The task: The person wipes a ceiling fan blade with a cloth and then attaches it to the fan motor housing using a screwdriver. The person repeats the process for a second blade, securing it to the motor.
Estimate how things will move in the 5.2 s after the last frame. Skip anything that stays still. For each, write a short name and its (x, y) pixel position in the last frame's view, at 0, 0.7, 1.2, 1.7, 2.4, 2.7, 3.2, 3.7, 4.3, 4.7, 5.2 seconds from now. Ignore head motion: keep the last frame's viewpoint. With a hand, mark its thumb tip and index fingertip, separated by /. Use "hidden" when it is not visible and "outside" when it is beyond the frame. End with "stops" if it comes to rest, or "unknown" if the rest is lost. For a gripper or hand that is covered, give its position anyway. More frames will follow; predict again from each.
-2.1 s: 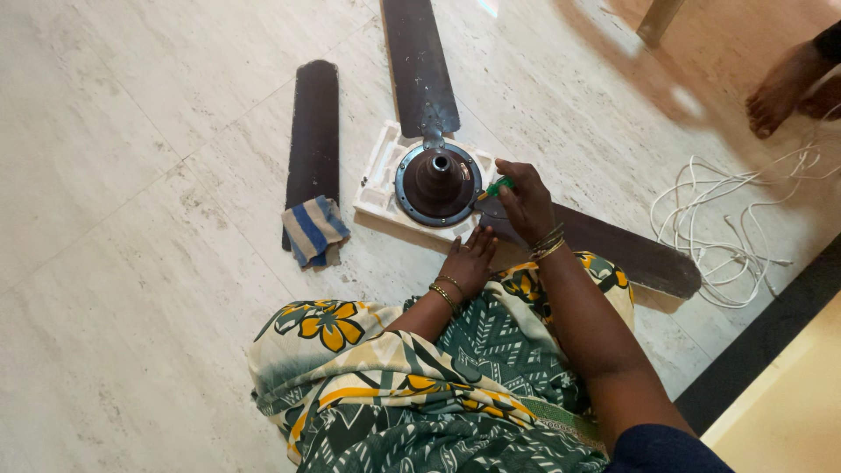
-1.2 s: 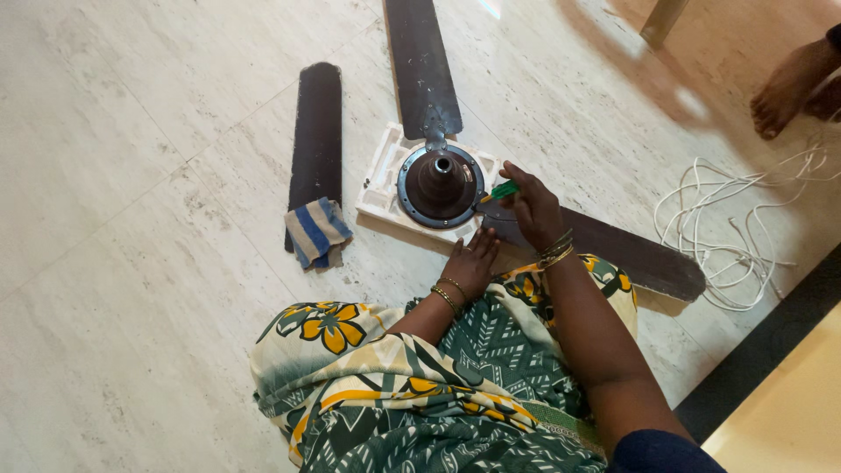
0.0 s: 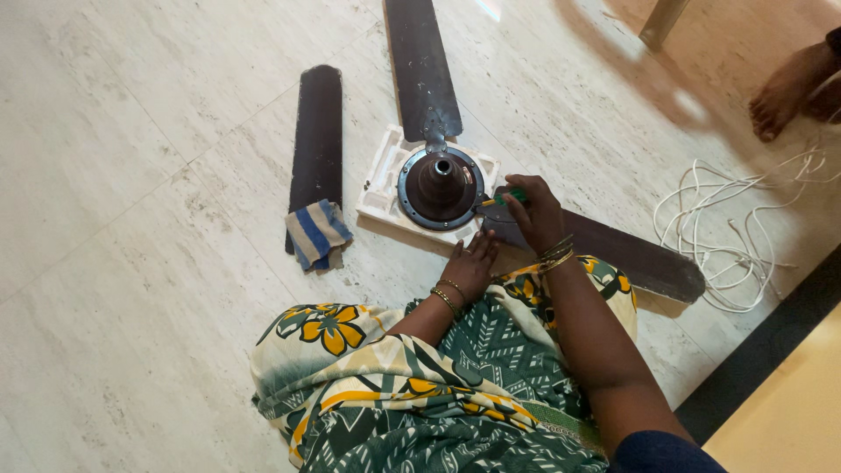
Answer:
left hand: (494, 278)/(496, 245) (494, 278)/(496, 246) (492, 275)/(496, 249) (494, 277)/(495, 251) (494, 279)/(494, 254) (495, 276)/(495, 253) (493, 275)/(494, 255) (467, 241)/(464, 225) (459, 247)/(443, 210) stops

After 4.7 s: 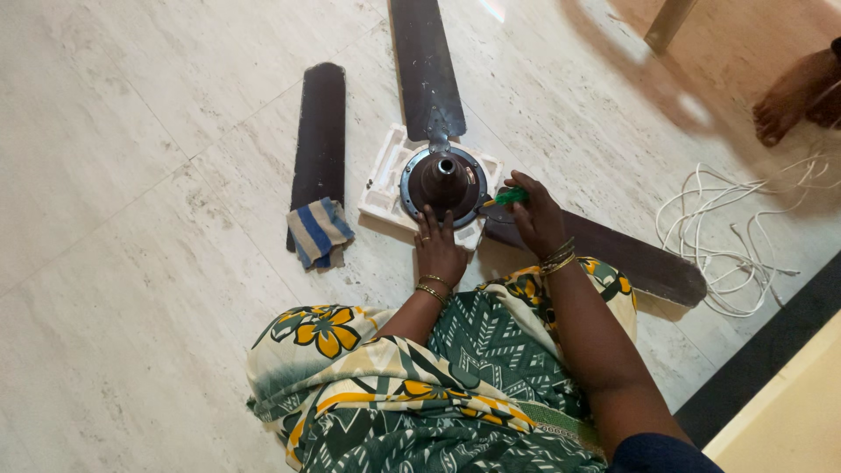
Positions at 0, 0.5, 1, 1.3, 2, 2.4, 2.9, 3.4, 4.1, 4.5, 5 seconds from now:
green-handled screwdriver: (502, 198) (505, 199) (505, 200) (505, 200) (501, 199) (502, 200) (530, 201) (483, 261) (467, 282) stops
left hand: (460, 248)/(447, 210) (460, 248)/(447, 211) (461, 247)/(447, 210) (458, 248)/(447, 210) (459, 248)/(447, 210) (459, 248)/(447, 211) (459, 248)/(449, 209) (444, 228)/(436, 210) (396, 207)/(364, 201) (386, 204)/(357, 199) (386, 202)/(360, 193)
right hand: (516, 205)/(517, 174) (508, 200)/(520, 173) (509, 200)/(522, 179) (509, 203)/(522, 174) (509, 204)/(514, 179) (508, 204)/(515, 182) (547, 191)/(554, 171) (486, 219)/(487, 220) (470, 247)/(476, 235) stops

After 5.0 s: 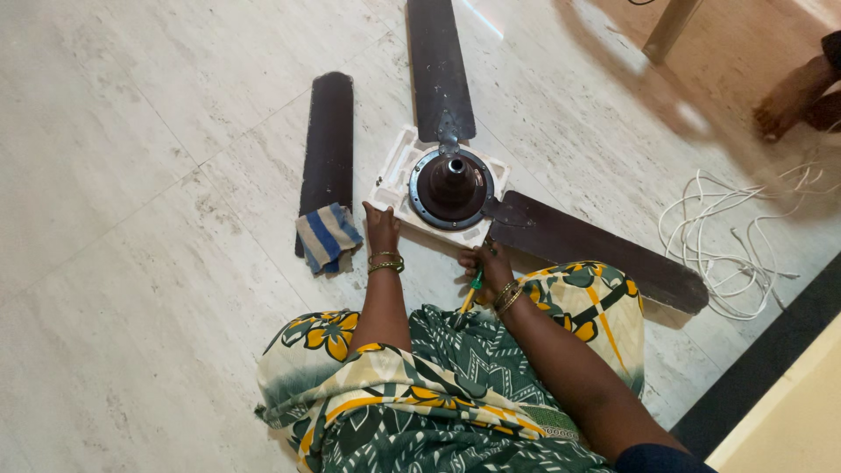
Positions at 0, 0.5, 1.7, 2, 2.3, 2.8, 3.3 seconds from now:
green-handled screwdriver: (474, 285) (477, 282) (473, 280) (472, 281) (467, 288) (461, 302) hidden
left hand: (392, 207)/(365, 198) (391, 204)/(367, 192) (332, 207)/(323, 202) (311, 248)/(292, 247) (314, 247)/(294, 255) (332, 240)/(299, 239) (332, 241)/(299, 238)
right hand: (475, 248)/(479, 245) (479, 242)/(477, 234) (485, 251)/(490, 242) (485, 253)/(489, 247) (478, 257)/(482, 248) (399, 217)/(394, 203) (388, 188)/(383, 185)

